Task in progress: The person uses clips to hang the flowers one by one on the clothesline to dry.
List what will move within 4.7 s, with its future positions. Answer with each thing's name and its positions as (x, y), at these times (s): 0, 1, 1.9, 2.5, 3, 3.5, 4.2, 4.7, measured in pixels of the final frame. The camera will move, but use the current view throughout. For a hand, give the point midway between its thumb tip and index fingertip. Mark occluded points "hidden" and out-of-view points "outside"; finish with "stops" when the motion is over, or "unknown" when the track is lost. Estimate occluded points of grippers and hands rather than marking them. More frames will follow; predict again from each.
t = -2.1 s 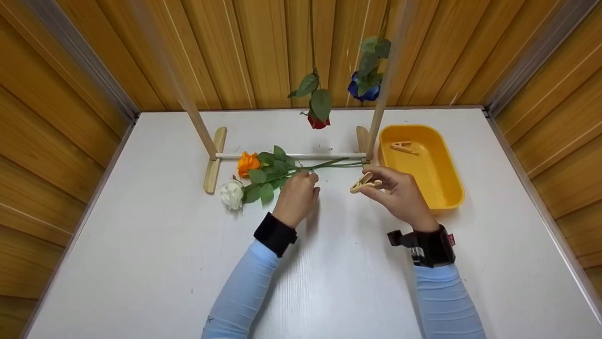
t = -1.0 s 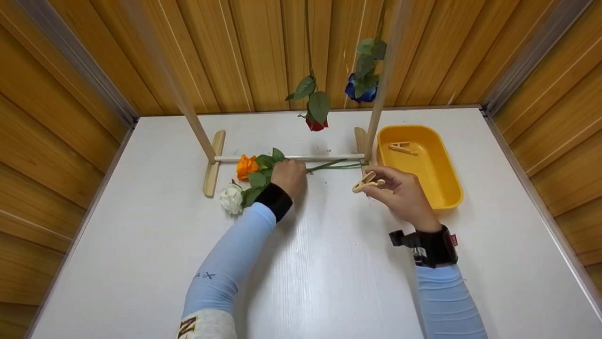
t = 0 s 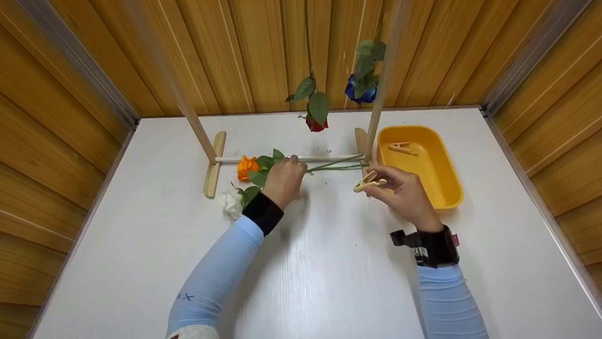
white rose: (273, 182) (304, 164) (308, 182) (311, 196) (313, 197) (314, 202) stops
left hand: (303, 178) (314, 164) (301, 176) (297, 191) (303, 205) (301, 208) (301, 213) (305, 219)

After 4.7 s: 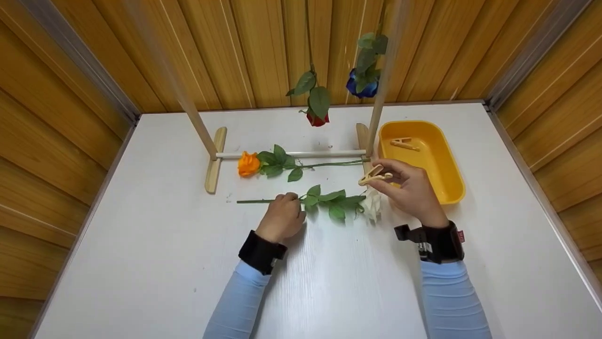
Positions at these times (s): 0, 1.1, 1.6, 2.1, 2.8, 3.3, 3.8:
white rose: (315, 200) (315, 200) (313, 206) (311, 208) (297, 183) (293, 166) (291, 159)
beige clothespin: (373, 176) (373, 176) (372, 176) (372, 176) (371, 177) (368, 166) (360, 143)
left hand: (306, 215) (302, 211) (294, 211) (294, 207) (287, 176) (287, 158) (283, 135)
right hand: (375, 177) (375, 177) (375, 177) (375, 177) (374, 177) (371, 168) (364, 147)

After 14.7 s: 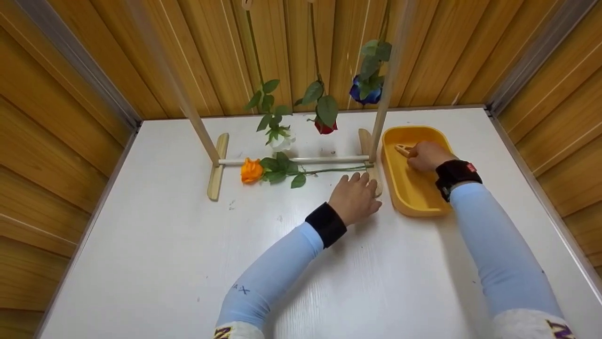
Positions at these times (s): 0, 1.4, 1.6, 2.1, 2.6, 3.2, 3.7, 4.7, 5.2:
beige clothespin: (406, 151) (378, 178) (363, 185) (347, 193) (347, 199) (353, 192) (353, 192) (362, 185) (363, 185)
left hand: (381, 195) (342, 191) (343, 191) (343, 196) (345, 202) (348, 203) (350, 208) (324, 191) (318, 182)
right hand: (415, 166) (389, 179) (374, 187) (359, 194) (359, 193) (356, 196) (357, 198) (367, 190) (370, 189)

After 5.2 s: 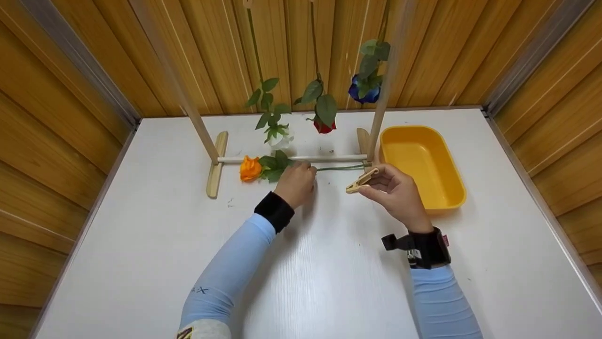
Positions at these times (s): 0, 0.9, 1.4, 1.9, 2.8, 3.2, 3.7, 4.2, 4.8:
orange rose: (290, 169) (290, 186) (292, 189) (305, 184) (313, 175) (300, 166) (301, 173) (306, 184) (308, 191)
beige clothespin: (361, 182) (362, 182) (372, 178) stops
left hand: (316, 180) (309, 185) (311, 188) (317, 187) (318, 179) (308, 176) (305, 178) (303, 188) (302, 198)
right hand: (368, 187) (368, 188) (378, 182) stops

